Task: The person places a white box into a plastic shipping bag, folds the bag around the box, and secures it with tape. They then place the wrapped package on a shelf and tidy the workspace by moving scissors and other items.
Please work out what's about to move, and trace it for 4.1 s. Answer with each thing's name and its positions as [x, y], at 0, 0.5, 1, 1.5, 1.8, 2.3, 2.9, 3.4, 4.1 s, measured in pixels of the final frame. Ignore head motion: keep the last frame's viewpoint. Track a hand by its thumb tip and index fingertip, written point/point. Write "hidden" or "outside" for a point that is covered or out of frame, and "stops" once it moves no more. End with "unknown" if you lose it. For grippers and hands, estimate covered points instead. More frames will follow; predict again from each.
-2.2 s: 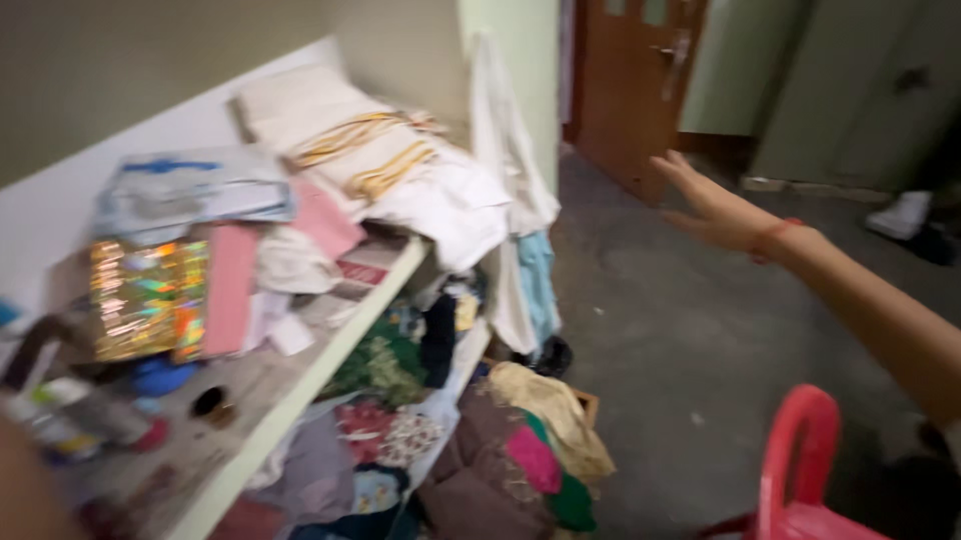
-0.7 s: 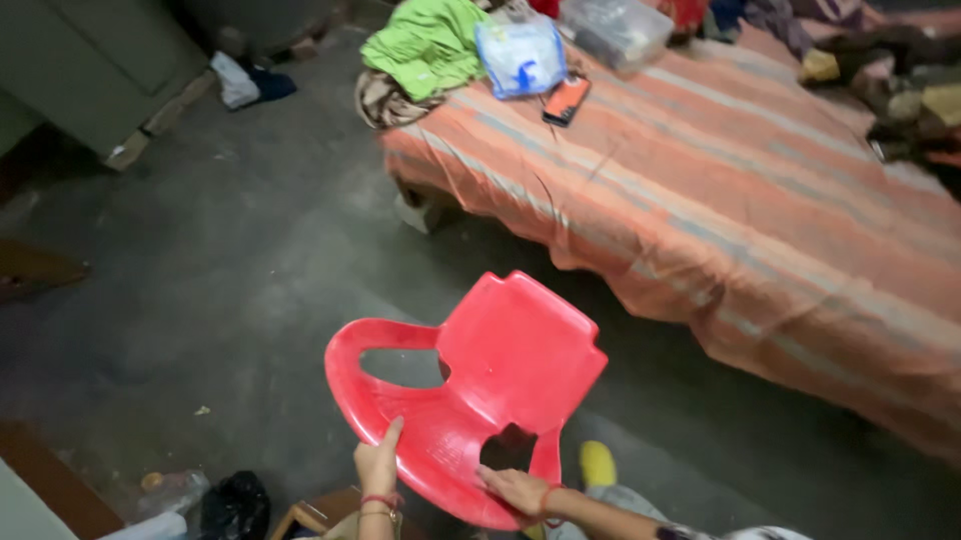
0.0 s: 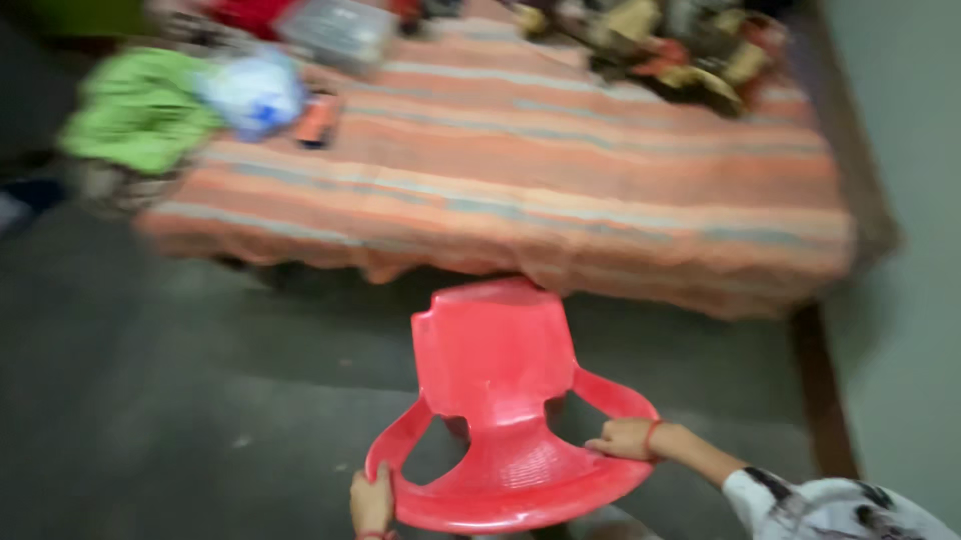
red plastic chair: [503, 408] [764, 465] [816, 412] stops
white and blue plastic shipping bag: [252, 93] [252, 93] [252, 93] [252, 93] [252, 93] [252, 93] [278, 102] [318, 61] [402, 200]
left hand: [387, 460]/[372, 470] [701, 453]/[679, 458] [546, 289]/[536, 293] [271, 198]/[268, 204] [242, 150]/[243, 157] [252, 149]/[253, 162] [261, 138]/[267, 148] [315, 76]/[333, 70] [432, 197]/[475, 174]
right hand: [589, 449]/[617, 458] outside [659, 293]/[659, 286] [387, 165]/[387, 166] [339, 116]/[341, 120] [320, 107]/[324, 102] [313, 124]/[325, 138] [373, 87]/[391, 93] [440, 344]/[487, 336]

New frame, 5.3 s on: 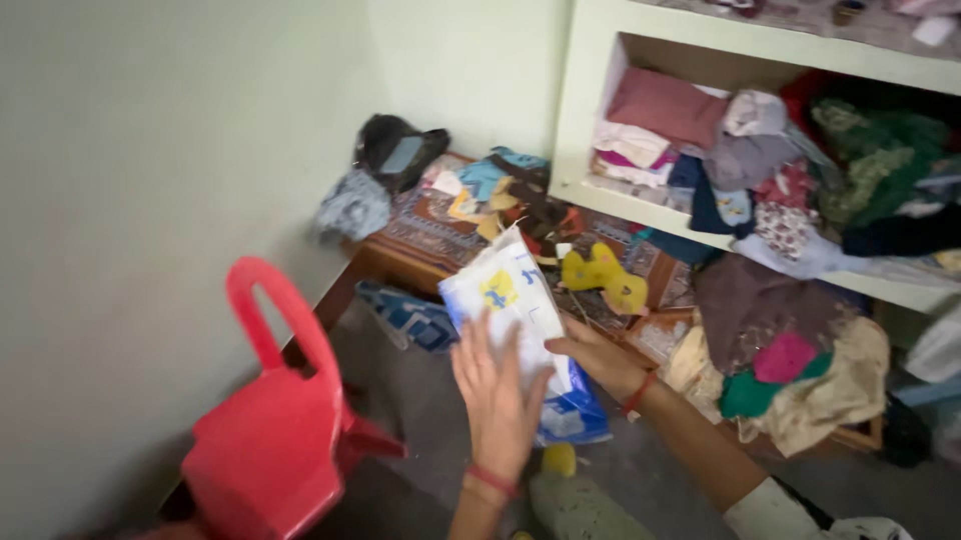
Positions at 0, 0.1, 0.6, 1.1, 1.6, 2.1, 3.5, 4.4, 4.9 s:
white and blue plastic shipping bag: [522, 337] [529, 304] [609, 115] [676, 66] [644, 34] outside outside outside outside
left hand: [541, 364]/[506, 323] [540, 331]/[496, 281] [581, 148]/[560, 90] [646, 113]/[646, 83] [636, 40]/[631, 32] [639, 0]/outside outside outside outside
right hand: [549, 344]/[535, 317] [561, 320]/[547, 305] [618, 177]/[618, 125] [686, 130]/[688, 118] [664, 75]/[681, 58] [654, 26]/[665, 16] outside outside outside

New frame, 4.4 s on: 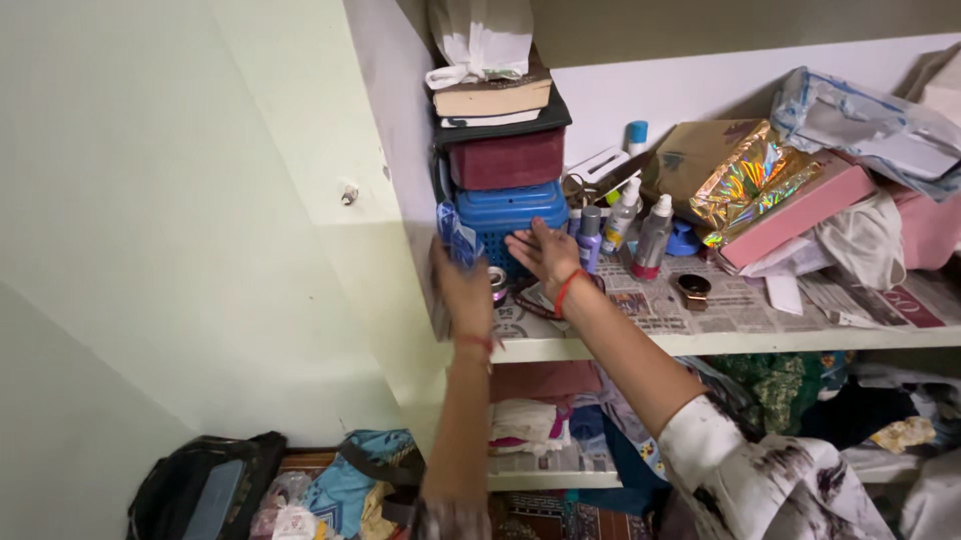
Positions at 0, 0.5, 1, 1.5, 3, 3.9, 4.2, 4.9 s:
left hand: [480, 261]/[440, 231] [475, 259]/[464, 234] [483, 289]/[465, 264] [536, 323]/[541, 301] unknown
right hand: [537, 219]/[528, 231] [535, 219]/[525, 230] [546, 260]/[535, 264] [594, 298]/[582, 294] unknown

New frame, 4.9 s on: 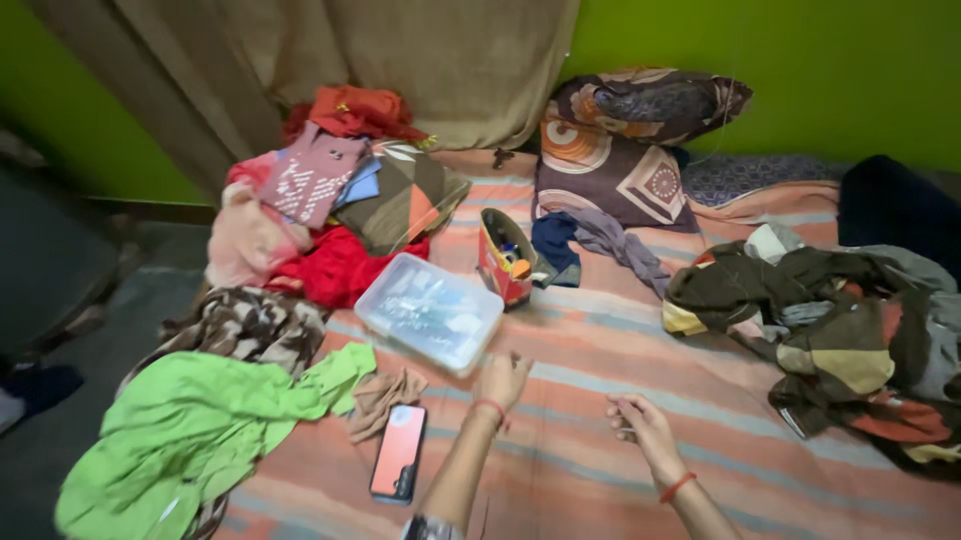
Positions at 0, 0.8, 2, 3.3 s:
red and yellow open container: [506, 258] [499, 250] [403, 268] [396, 283]
left hand: [526, 356]/[516, 357] [496, 257]/[489, 267] [418, 282]/[389, 278] [473, 421]/[462, 404]
right hand: [625, 403]/[612, 402] [626, 427]/[614, 428] [616, 390]/[603, 386] [590, 429]/[578, 422]

